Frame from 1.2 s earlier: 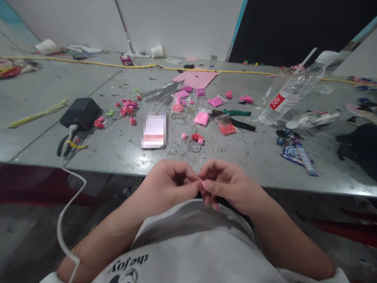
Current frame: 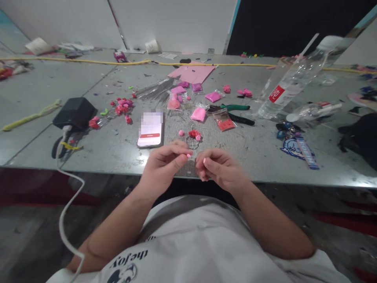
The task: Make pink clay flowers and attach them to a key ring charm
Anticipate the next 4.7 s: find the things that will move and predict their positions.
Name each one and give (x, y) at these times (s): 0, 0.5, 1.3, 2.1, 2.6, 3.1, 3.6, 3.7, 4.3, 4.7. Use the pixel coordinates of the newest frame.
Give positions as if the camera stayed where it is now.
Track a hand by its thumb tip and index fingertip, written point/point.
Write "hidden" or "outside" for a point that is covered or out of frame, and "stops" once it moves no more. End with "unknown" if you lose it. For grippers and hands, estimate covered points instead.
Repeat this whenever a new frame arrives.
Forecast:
small pink clay flower bud: (188, 156) (203, 166) (208, 175) (208, 184) (207, 186) (208, 187) (208, 188) (208, 189) (207, 195) (207, 196)
pink clay petal: (205, 161) (208, 168) (213, 180) (210, 187) hidden hidden hidden hidden hidden hidden
left hand: (189, 157)/(190, 156) (202, 167)/(206, 167) (208, 178)/(212, 180) (208, 185)/(215, 179) (207, 189)/(219, 185) (207, 190)/(217, 184) (209, 196)/(218, 186) (209, 198)/(216, 188) (208, 200)/(220, 191) (209, 202)/(213, 200)
right hand: (203, 162)/(199, 168) (203, 169)/(202, 172) (208, 183)/(205, 180) (201, 191)/(206, 186) (202, 192)/(207, 187) (204, 194)/(207, 189) (202, 195)/(209, 191) (201, 194)/(208, 192) (204, 199)/(209, 196) (203, 199)/(207, 197)

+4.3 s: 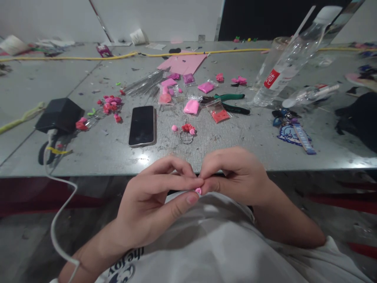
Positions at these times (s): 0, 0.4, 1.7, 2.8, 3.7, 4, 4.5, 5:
pink clay ball: (174, 128) (174, 128) (174, 128) (174, 128) (183, 141) (185, 144) (175, 136) (168, 139)
small pink clay flower bud: (199, 191) (199, 192) (192, 170) (179, 155) hidden hidden (178, 157) (178, 157)
left hand: (201, 196)/(212, 186) (202, 197)/(205, 196) (195, 175)/(194, 169) (175, 153)/(182, 152) (187, 146)/(188, 140) (188, 149)/(192, 138) (177, 140)/(181, 133) (167, 135)/(155, 122)
right hand: (195, 196)/(202, 191) (195, 196)/(201, 193) (193, 171)/(196, 172) (204, 140)/(201, 144) (188, 145)/(186, 143) (189, 147)/(188, 148) (198, 135)/(198, 143) (197, 137)/(196, 143)

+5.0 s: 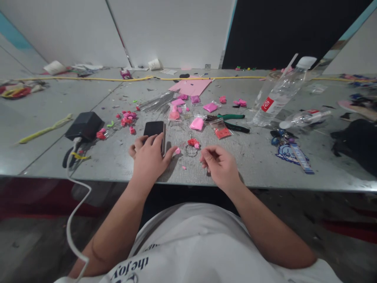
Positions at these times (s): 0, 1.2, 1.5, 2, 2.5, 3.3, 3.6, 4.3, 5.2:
small pink clay flower bud: (184, 167) (184, 167) (184, 167) (184, 167) (184, 167) (186, 166) (185, 160) (196, 169) (196, 172)
pink clay petal: (204, 152) (204, 164) (193, 177) (195, 192) (196, 202) (207, 163) (211, 159) (199, 171) (199, 175)
left hand: (175, 148)/(165, 135) (193, 164)/(191, 172) (203, 180)/(193, 190) (201, 191)/(192, 204) (198, 203)/(185, 219) (184, 167)/(190, 168) (185, 162)/(187, 161) (197, 173)/(197, 169) (196, 178)/(197, 172)
right hand: (201, 151)/(201, 157) (204, 167)/(201, 161) (196, 185)/(193, 183) (194, 196)/(190, 193) (194, 207)/(194, 197) (204, 164)/(208, 168) (208, 160)/(210, 169) (197, 173)/(200, 175) (196, 177)/(198, 177)

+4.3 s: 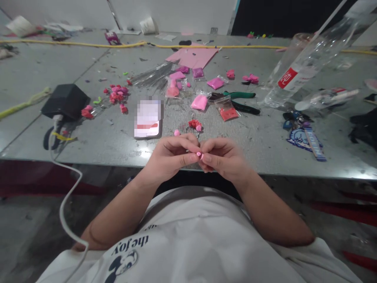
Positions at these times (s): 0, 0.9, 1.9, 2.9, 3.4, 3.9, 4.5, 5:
small pink clay flower bud: (199, 154) (199, 158) (198, 165) (198, 164) (198, 163) (197, 158) (198, 149) (198, 142)
left hand: (199, 159)/(200, 154) (198, 164)/(200, 158) (198, 169)/(202, 163) (201, 171)/(204, 166) (201, 173)/(200, 165) (200, 165)/(204, 158) (198, 153)/(202, 155) (196, 144)/(196, 135)
right hand: (199, 159)/(202, 162) (198, 164)/(200, 163) (195, 173)/(202, 165) (193, 168)/(201, 160) (195, 165)/(204, 160) (194, 161)/(205, 161) (196, 156)/(198, 152) (199, 146)/(196, 142)

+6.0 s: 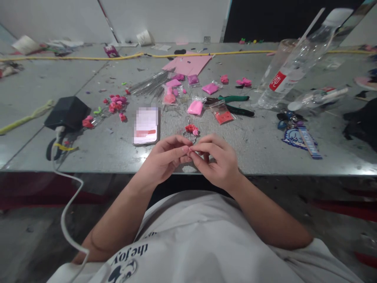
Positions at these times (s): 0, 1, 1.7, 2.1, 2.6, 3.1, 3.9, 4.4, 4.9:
pink clay ball: (175, 138) (175, 138) (175, 138) (175, 138) (175, 138) (175, 137) (183, 103) hidden hidden
small pink clay flower bud: (190, 149) (189, 149) (192, 147) (197, 140) (195, 149) stops
left hand: (190, 149)/(190, 144) (185, 143)/(189, 143) (189, 144)/(190, 143) (186, 142)/(188, 141) (179, 93)/(178, 99) (176, 146)/(177, 139) (186, 104)/(182, 100) (188, 113)/(186, 108) (181, 117)/(178, 115)
right hand: (193, 153)/(190, 153) (193, 154)/(190, 153) (193, 150)/(193, 152) (199, 143)/(197, 144) (195, 150)/(194, 153) (206, 139)/(198, 137) (184, 106)/(184, 107) (187, 114)/(189, 117) (191, 96)/(199, 106)

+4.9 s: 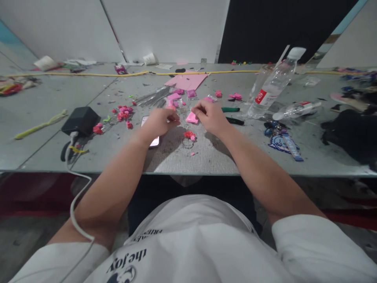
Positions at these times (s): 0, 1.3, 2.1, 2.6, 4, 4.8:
small pink clay flower bud: (193, 154) (193, 154) (193, 154) (193, 154) (196, 150) (190, 146)
left hand: (180, 125)/(178, 123) (191, 119)/(187, 125) (188, 119)/(183, 123) (188, 123)/(182, 127) (198, 151)/(199, 154) (193, 150)/(189, 141)
right hand: (189, 107)/(196, 115) (187, 116)/(189, 117) (185, 118)/(182, 119) (182, 123)/(186, 121) (206, 136)/(206, 145) (194, 153)/(188, 150)

